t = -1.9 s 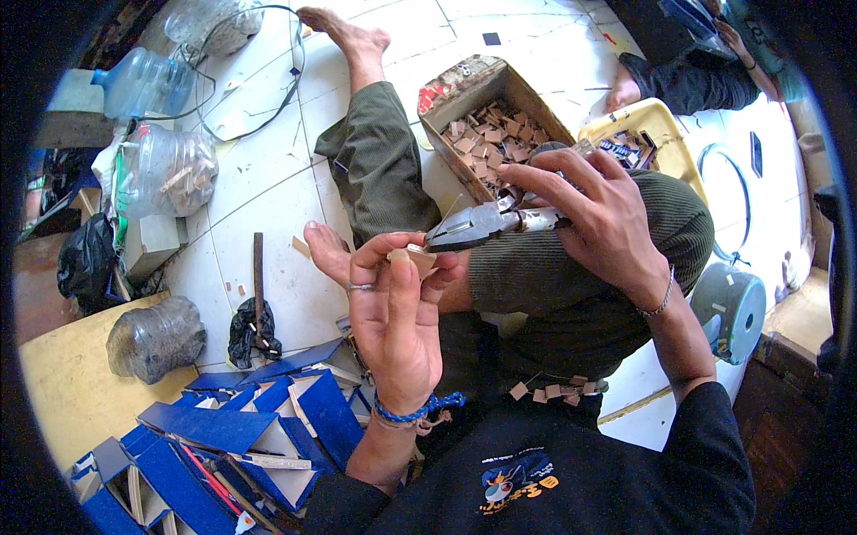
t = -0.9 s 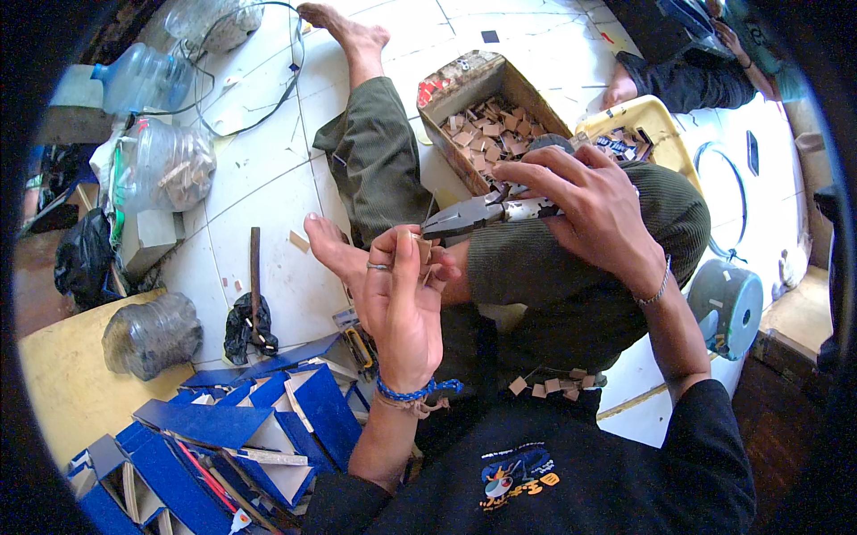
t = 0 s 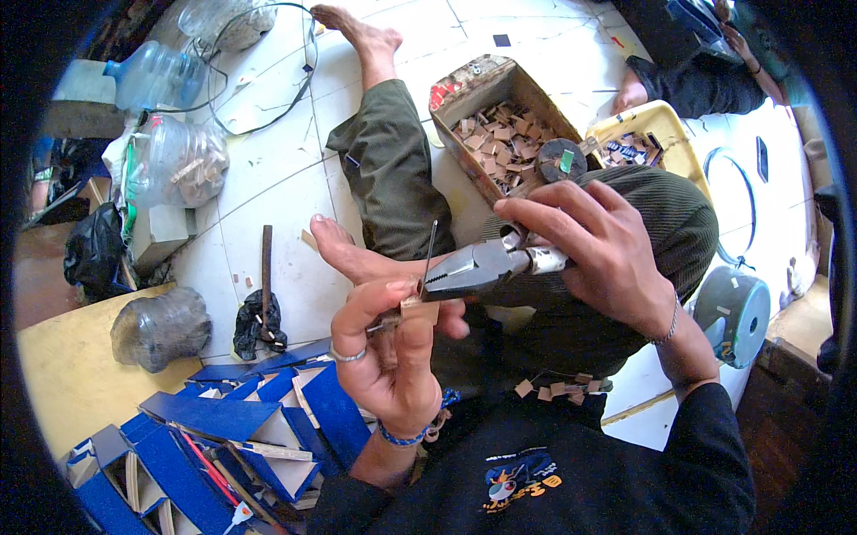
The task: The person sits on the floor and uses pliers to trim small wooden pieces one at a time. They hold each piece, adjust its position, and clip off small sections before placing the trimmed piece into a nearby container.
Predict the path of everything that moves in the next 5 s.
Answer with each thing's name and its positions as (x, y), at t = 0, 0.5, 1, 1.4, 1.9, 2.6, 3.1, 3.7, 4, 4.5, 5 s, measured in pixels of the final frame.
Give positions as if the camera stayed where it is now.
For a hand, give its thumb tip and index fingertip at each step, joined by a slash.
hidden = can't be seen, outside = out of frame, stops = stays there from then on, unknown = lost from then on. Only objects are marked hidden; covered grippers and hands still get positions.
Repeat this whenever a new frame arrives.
pliers with worn white handles: (506, 261) (487, 325) (479, 334) (487, 324) (486, 309) (490, 296) (489, 286) (481, 283) (478, 281) (481, 283) (495, 276)
small wooden piece with wire: (419, 308) (396, 363) (379, 370) (388, 355) (391, 341) (394, 320) (394, 306) (389, 300) (386, 298) (388, 303) (404, 294)
left hand: (412, 326)/(385, 272) (385, 384)/(346, 317) (381, 380)/(339, 325) (392, 369)/(361, 317) (390, 365)/(360, 309) (396, 336)/(380, 289) (395, 323)/(379, 279) (375, 310)/(367, 263) (373, 305)/(366, 251) (377, 306)/(382, 262) (387, 302)/(393, 256)
right hand: (563, 243)/(509, 205) (531, 312)/(486, 268) (508, 315)/(476, 264) (520, 308)/(486, 258) (521, 297)/(486, 248) (528, 296)/(495, 250) (517, 298)/(489, 242) (520, 291)/(489, 243) (520, 291)/(485, 240) (511, 296)/(481, 241) (515, 286)/(492, 241)

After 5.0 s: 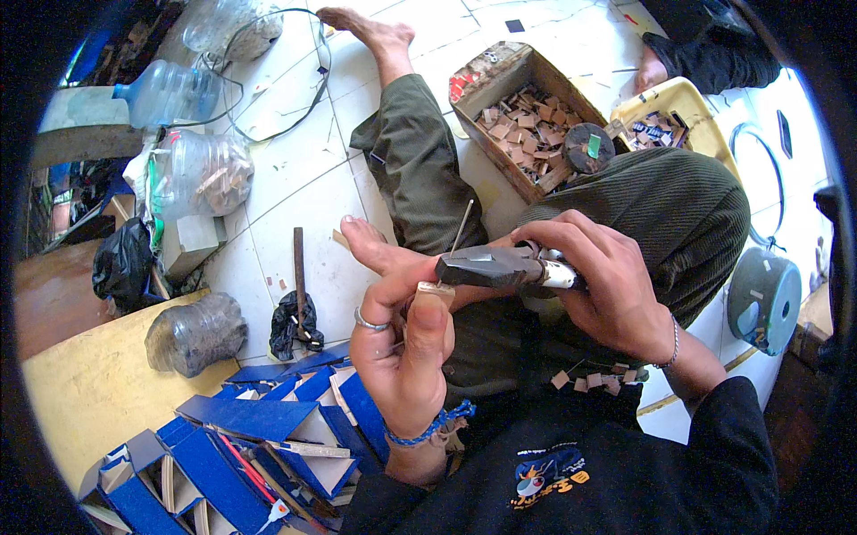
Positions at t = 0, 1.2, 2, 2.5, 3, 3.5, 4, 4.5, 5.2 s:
pliers with worn white handles: (528, 269) (518, 268) (525, 263) (534, 266) (539, 262) (530, 256) (527, 256) (517, 251) (507, 251)
small wooden piece with wire: (435, 293) (426, 289) (434, 284) (444, 284) (457, 276) (439, 269) (425, 273) (419, 266) (411, 272)
small wooden piece with wire: hidden hidden hidden hidden hidden (407, 293) (392, 307) (402, 305) (404, 313)
left hand: (419, 302)/(423, 255) (405, 310)/(433, 261) (412, 303)/(443, 239) (420, 301)/(455, 235) (448, 285)/(449, 241) (430, 278)/(424, 247) (445, 278)/(383, 244) (443, 268)/(396, 228) (419, 271)/(406, 219)
right hand: (549, 277)/(523, 233) (546, 280)/(523, 234) (549, 278)/(525, 232) (544, 275)/(522, 232) (552, 280)/(527, 241) (545, 275)/(515, 232) (550, 277)/(517, 234) (541, 272)/(510, 229) (531, 274)/(509, 231)

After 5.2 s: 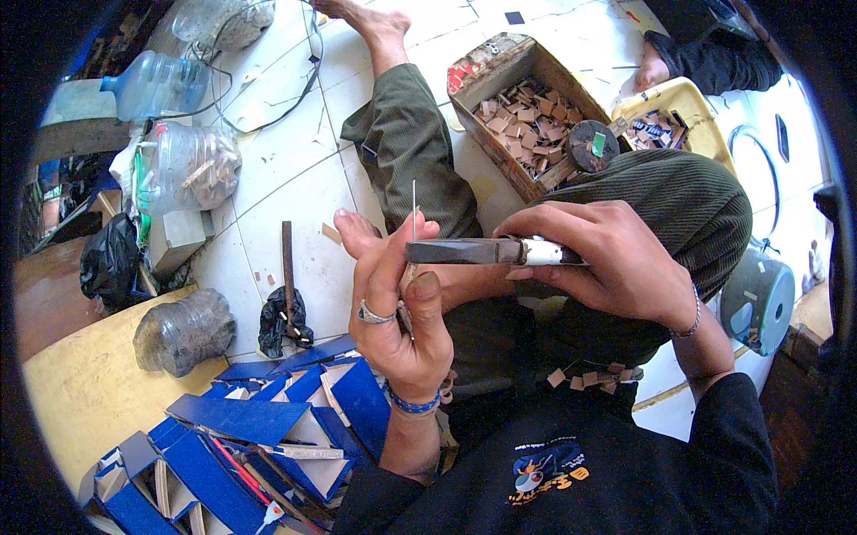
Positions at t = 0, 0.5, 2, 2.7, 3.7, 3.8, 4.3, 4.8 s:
pliers with worn white handles: (509, 251) (498, 247) (559, 328) (592, 324) (615, 296) (614, 294) (626, 333) (624, 336)
small wooden piece with wire: (411, 276) (402, 271) (495, 332) (526, 327) (519, 344) (517, 344) (494, 374) (522, 371)
small wooden piece with wire: (403, 318) (400, 314) (452, 372) (463, 347) hidden hidden (452, 388) hidden
left hand: (421, 275)/(405, 218) (408, 269)/(399, 216) (521, 350)/(496, 298) (544, 350)/(524, 306) (537, 359)/(542, 319) (536, 363)/(535, 318) (534, 403)/(535, 362) (531, 377)/(518, 354)
right hand: (533, 275)/(512, 230) (523, 277)/(505, 227) (546, 359)/(528, 322) (589, 353)/(568, 314) (606, 328)/(584, 278) (606, 326)/(585, 274) (619, 335)/(596, 267) (642, 320)/(608, 264)

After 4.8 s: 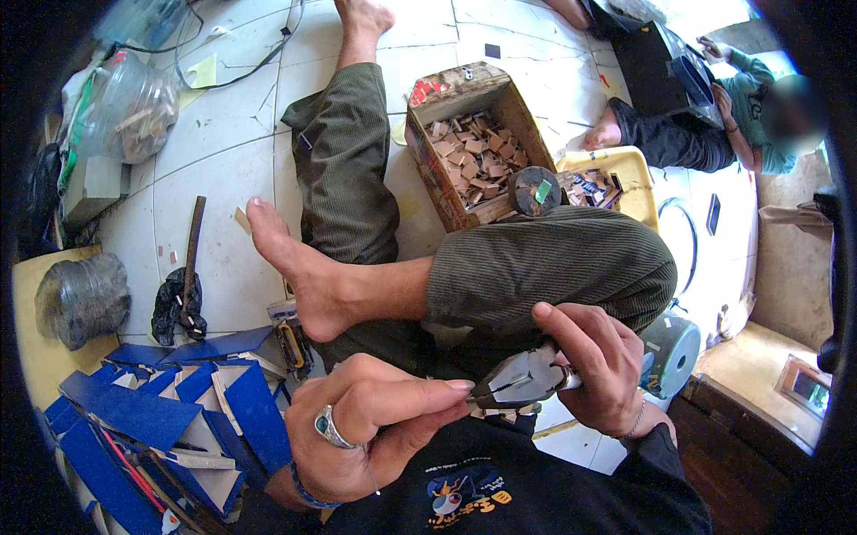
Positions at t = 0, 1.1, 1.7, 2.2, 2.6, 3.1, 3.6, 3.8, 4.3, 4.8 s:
pliers with worn white handles: (542, 374) (575, 259) (495, 341) (464, 346) (411, 438) (411, 431) (423, 376) (466, 320) (487, 250) (464, 240)
small wooden piece with wire: (453, 404) (389, 358) (392, 335) (372, 297) (475, 221) hidden hidden hidden hidden hidden
small wooden piece with wire: hidden hidden hidden (345, 326) (433, 250) (374, 238) (317, 228) (336, 250) (312, 246) (336, 284)
left hand: (457, 409)/(453, 388) (427, 373)/(404, 328) (426, 343)/(413, 312) (410, 297)/(384, 258) (496, 235)/(494, 202) (488, 239)/(493, 189) (323, 227)/(303, 179) (336, 262)/(306, 207) (322, 297)/(282, 208) (346, 312)/(304, 231)
right hand: (557, 361)/(540, 307) (559, 281)/(530, 264) (494, 377)/(477, 343) (473, 375)/(464, 347) (425, 458)/(415, 438) (418, 455)/(404, 429) (413, 419)/(399, 383) (441, 353)/(421, 300) (492, 218)/(463, 140) (491, 219)/(458, 147)

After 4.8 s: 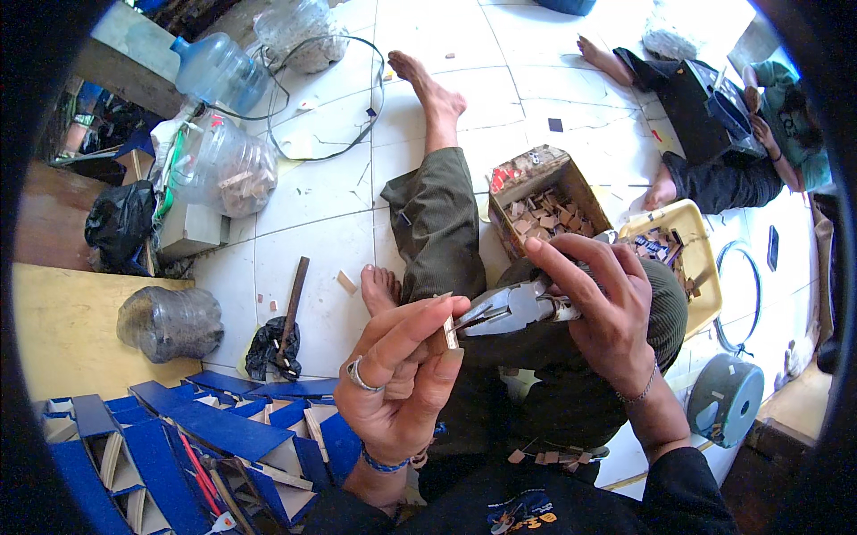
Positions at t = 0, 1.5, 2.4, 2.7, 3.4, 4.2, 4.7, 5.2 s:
pliers with worn white handles: (536, 306) (534, 313) (518, 314) (510, 312) (501, 316) (503, 333) (499, 349) (507, 340)
small wooden piece with wire: (449, 334) (452, 347) (434, 353) (429, 346) (426, 347) (426, 371) (425, 395) (433, 387)
left hand: (453, 354)/(431, 300) (454, 361)/(439, 316) (441, 381)/(423, 317) (434, 366)/(419, 313) (427, 362)/(412, 310) (429, 401)/(409, 320) (463, 376)/(456, 329) (471, 408)/(426, 326)
right hand: (557, 289)/(529, 239) (557, 292)/(529, 252) (556, 308)/(518, 268) (550, 305)/(512, 265) (536, 306)/(508, 271) (538, 328)/(505, 292) (527, 341)/(495, 310) (530, 332)/(501, 300)

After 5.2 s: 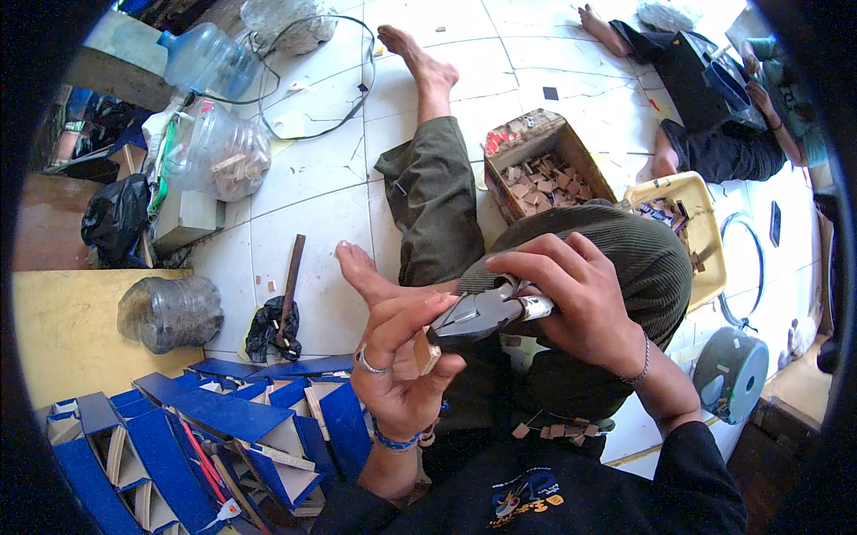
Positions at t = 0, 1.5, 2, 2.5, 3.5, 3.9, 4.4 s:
pliers with worn white handles: (506, 306) (518, 295) (521, 295) (497, 327) (512, 304) (501, 314) (496, 314)
small wooden piece with wire: (427, 354) (427, 334) (431, 335) (397, 353) (414, 361) (409, 363) (407, 355)
left hand: (467, 376)/(419, 291) (429, 356)/(418, 292) (433, 374)/(400, 287) (404, 365)/(389, 318) (421, 380)/(406, 342) (418, 380)/(407, 345) (418, 366)/(412, 336)
right hand: (530, 298)/(498, 262) (529, 285)/(502, 239) (529, 283)/(503, 241) (523, 328)/(483, 288) (504, 333)/(486, 285) (502, 338)/(479, 293) (500, 338)/(477, 296)

